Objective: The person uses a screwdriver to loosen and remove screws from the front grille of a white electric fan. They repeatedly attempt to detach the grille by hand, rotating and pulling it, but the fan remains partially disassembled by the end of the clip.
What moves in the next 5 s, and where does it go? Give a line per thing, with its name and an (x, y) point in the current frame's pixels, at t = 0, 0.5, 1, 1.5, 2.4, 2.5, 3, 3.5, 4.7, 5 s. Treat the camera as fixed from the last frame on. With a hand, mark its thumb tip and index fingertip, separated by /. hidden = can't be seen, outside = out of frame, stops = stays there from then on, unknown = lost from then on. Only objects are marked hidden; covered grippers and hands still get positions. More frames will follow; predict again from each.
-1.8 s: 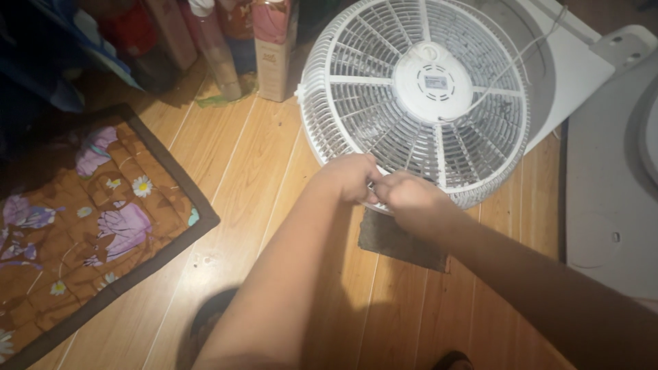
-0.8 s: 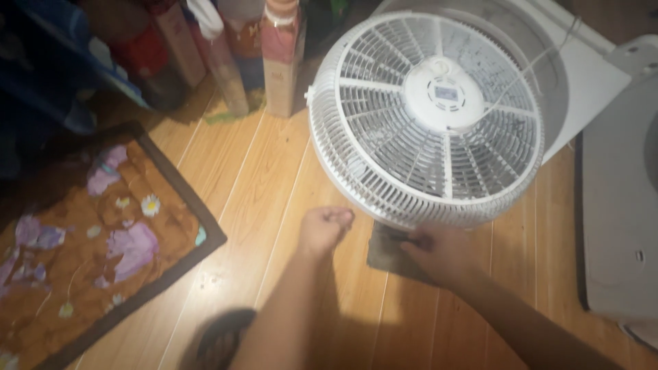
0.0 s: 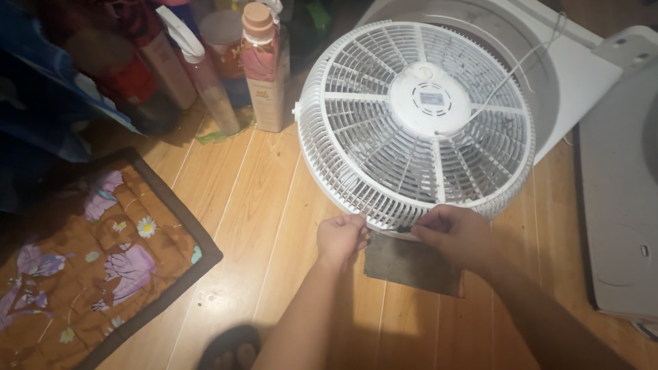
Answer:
white round fan head with grille: (416, 125) (406, 130) (413, 126) (483, 76) stops
small black-handled screwdriver: (405, 229) (405, 220) (412, 196) (580, 186) hidden hidden hidden hidden (654, 238) (497, 234)
left hand: (364, 216)/(365, 224) (358, 216)/(360, 226) (362, 206)/(366, 214) (552, 145)/(536, 136) unknown
right hand: (418, 234)/(424, 229) (421, 220)/(417, 220) (435, 188)/(421, 195) (594, 110)/(548, 118) unknown

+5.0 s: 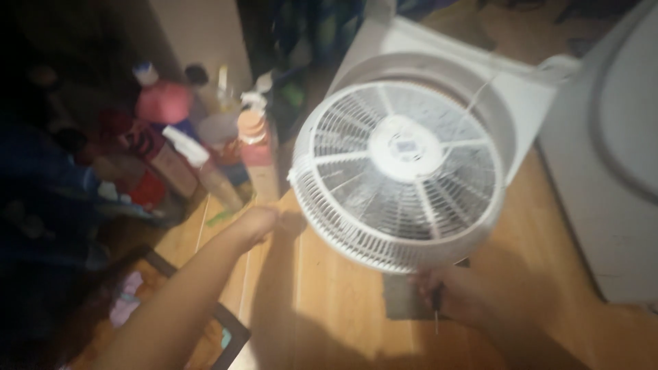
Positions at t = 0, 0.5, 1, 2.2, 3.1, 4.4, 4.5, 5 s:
white round fan head with grille: (397, 175) (380, 241) (384, 250) (372, 230) (364, 233) (369, 231) stops
small black-handled screwdriver: (437, 302) (404, 309) (385, 310) (397, 320) (405, 340) (393, 333) (392, 334) (389, 330)
left hand: (278, 214)/(282, 220) (266, 234)/(283, 236) (301, 323)/(312, 320) (335, 308)/(336, 324) outside/(323, 366) (340, 315)/(361, 299) (336, 324)/(359, 302) (329, 328)/(359, 303)
right hand: (420, 279)/(414, 273) (412, 288)/(408, 282) (390, 301)/(388, 303) (404, 321)/(407, 314) (406, 336)/(406, 338) (382, 334)/(387, 330) stops

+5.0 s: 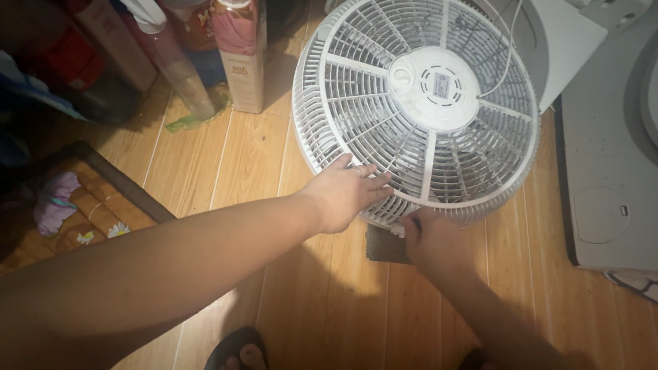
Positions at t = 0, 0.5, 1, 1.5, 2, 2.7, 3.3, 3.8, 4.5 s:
white round fan head with grille: (416, 109) (413, 106) (405, 97) (403, 102) (392, 117) (403, 111) (404, 116) (400, 109) (396, 110)
small black-handled screwdriver: (416, 224) hidden hidden hidden (364, 221) (368, 236) (373, 231) (377, 226) (378, 228)
left hand: (347, 208)/(389, 189) (347, 209)/(389, 186) (381, 199)/(401, 193) (371, 216)/(379, 209) (363, 230)/(368, 216) (383, 228)/(381, 225) (377, 225)/(377, 225) (381, 223)/(377, 222) (386, 225)/(382, 224)
right hand: (406, 221)/(409, 222) (406, 222)/(412, 227) (405, 221)/(406, 217) (394, 227)/(397, 222) (387, 230)/(391, 227) (385, 234)/(375, 230) (378, 224)/(395, 224) (391, 232)/(392, 228) (394, 234)/(400, 219)

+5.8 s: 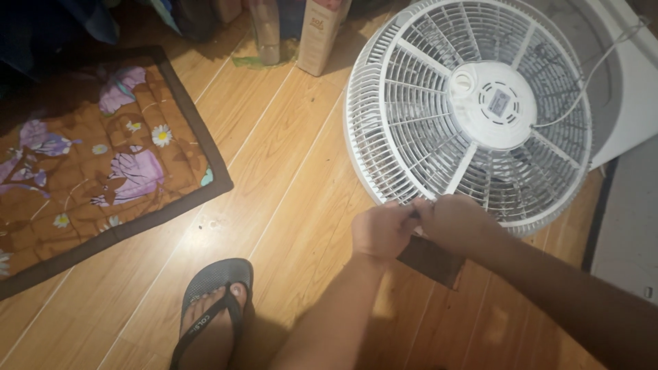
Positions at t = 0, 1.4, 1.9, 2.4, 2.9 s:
left hand: (417, 217)/(415, 218) (414, 214)/(419, 215) (417, 217)/(422, 206) stops
right hand: (424, 222)/(427, 211) (421, 220)/(433, 230) (430, 231)/(430, 219) (419, 223)/(421, 212) (430, 229)/(424, 212)

